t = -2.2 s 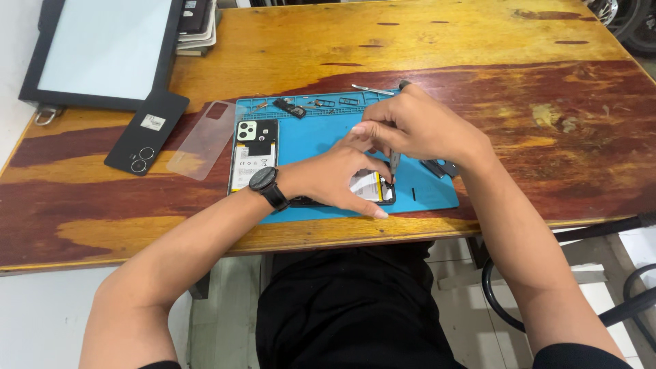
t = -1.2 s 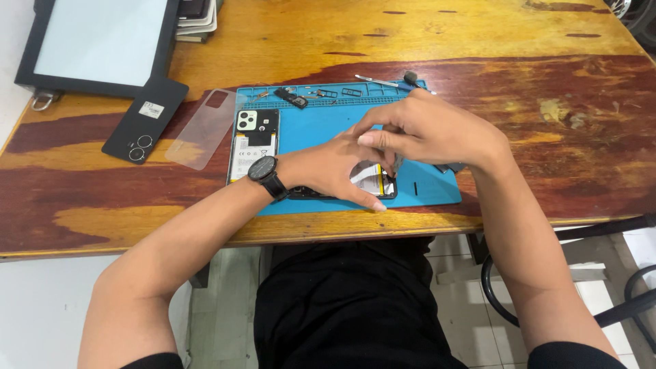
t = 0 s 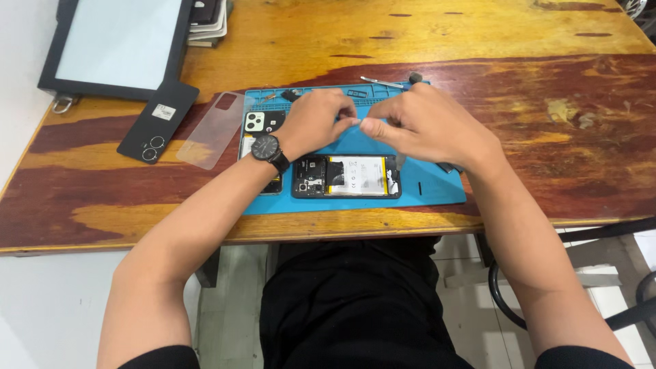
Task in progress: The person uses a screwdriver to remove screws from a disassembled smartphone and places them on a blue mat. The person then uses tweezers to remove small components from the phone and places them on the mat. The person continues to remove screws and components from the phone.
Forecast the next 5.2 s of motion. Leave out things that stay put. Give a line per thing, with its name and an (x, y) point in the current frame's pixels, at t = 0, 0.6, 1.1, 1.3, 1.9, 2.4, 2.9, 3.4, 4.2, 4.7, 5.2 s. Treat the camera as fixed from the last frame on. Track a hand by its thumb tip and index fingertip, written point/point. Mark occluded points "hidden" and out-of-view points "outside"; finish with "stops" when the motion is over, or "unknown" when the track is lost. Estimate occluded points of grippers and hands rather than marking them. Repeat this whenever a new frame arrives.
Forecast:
gray precision screwdriver: (401, 158) (407, 151) (410, 105) (418, 97) (401, 95) (401, 93) (401, 96) (405, 93) (417, 95) (417, 100) (415, 101)
left hand: (354, 121)/(349, 119) (355, 108)/(342, 112) (355, 103)/(354, 108) (353, 99)/(351, 112) (361, 100)/(358, 119) (364, 104)/(362, 123) (363, 102)/(363, 123) (367, 106)/(365, 123) (368, 125)/(362, 127) (360, 116)/(361, 122) (366, 120)/(366, 124)
right hand: (364, 124)/(374, 130) (371, 124)/(389, 124) (401, 59)/(404, 73) (419, 36)/(417, 63) (407, 46)/(403, 65) (403, 49)/(400, 67) (403, 49)/(400, 66) (414, 42)/(405, 63) (442, 43)/(422, 64) (440, 59)/(418, 76) (431, 58)/(415, 78)

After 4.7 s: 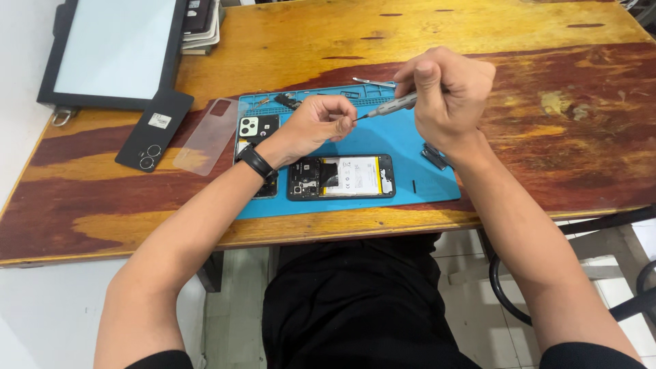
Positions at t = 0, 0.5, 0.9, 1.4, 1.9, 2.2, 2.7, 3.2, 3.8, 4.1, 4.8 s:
gray precision screwdriver: (403, 103) (402, 103) (407, 99) (405, 104) (403, 107) (405, 104) (403, 106) (391, 124) (390, 150) (387, 153) (386, 160)
left hand: (351, 121)/(353, 126) (357, 124)/(358, 128) (359, 130)/(357, 131) (357, 130)/(356, 132) (358, 130)/(357, 132) (357, 129)/(357, 132) (359, 130)/(358, 133) (369, 152)/(368, 148) (373, 207)/(382, 178) stops
right hand: (422, 62)/(404, 78) (413, 60)/(401, 80) (424, 53)/(407, 75) (423, 58)/(405, 79) (417, 62)/(402, 82) (415, 60)/(402, 82) (414, 60)/(401, 85) (381, 73)/(384, 94) (354, 118)/(375, 126) (352, 122)/(365, 127) (346, 134)/(363, 136)

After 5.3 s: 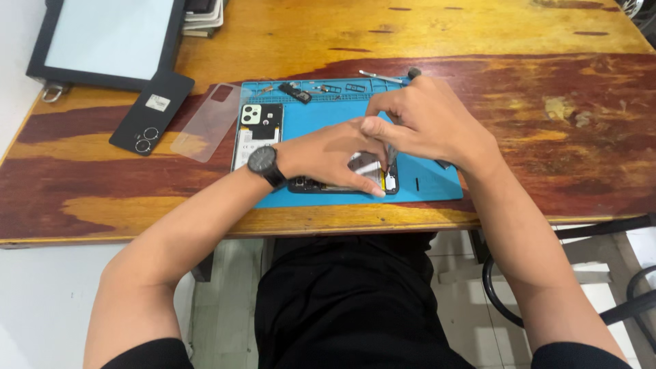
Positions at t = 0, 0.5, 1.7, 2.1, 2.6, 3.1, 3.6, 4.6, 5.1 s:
gray precision screwdriver: (393, 155) (392, 159) (394, 152) (394, 153) (393, 156) (392, 134) (392, 133) (403, 126) (395, 138)
left hand: (378, 200)/(384, 172) (382, 194)/(386, 165) (378, 203)/(382, 168) (378, 202)/(384, 166) (377, 202)/(386, 166) (376, 202)/(384, 163) (376, 202)/(387, 158) (390, 157)/(394, 154) (391, 165)/(389, 145)
right hand: (363, 126)/(374, 125) (359, 135)/(367, 129) (362, 119)/(376, 124) (357, 129)/(369, 128) (358, 132)/(368, 125) (356, 155)/(370, 134) (362, 148)/(369, 131) (386, 140)/(392, 128) (357, 151)/(383, 132)

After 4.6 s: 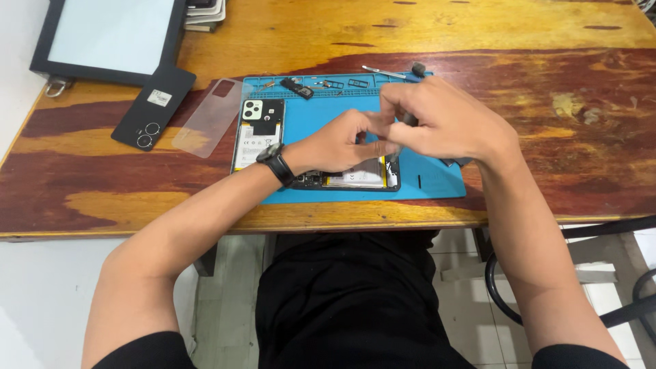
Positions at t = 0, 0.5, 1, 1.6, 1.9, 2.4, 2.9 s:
gray precision screwdriver: (406, 121) (398, 134) stops
left hand: (393, 153)/(397, 150) (394, 161)/(392, 141) (384, 159)/(386, 129) (378, 154)/(378, 137) (380, 153)/(378, 139) (375, 152)/(376, 145) (376, 152)/(368, 144)
right hand: (389, 136)/(395, 123) (359, 147)/(385, 128) (352, 164)/(365, 125) (353, 169)/(366, 116) (352, 175)/(354, 108) stops

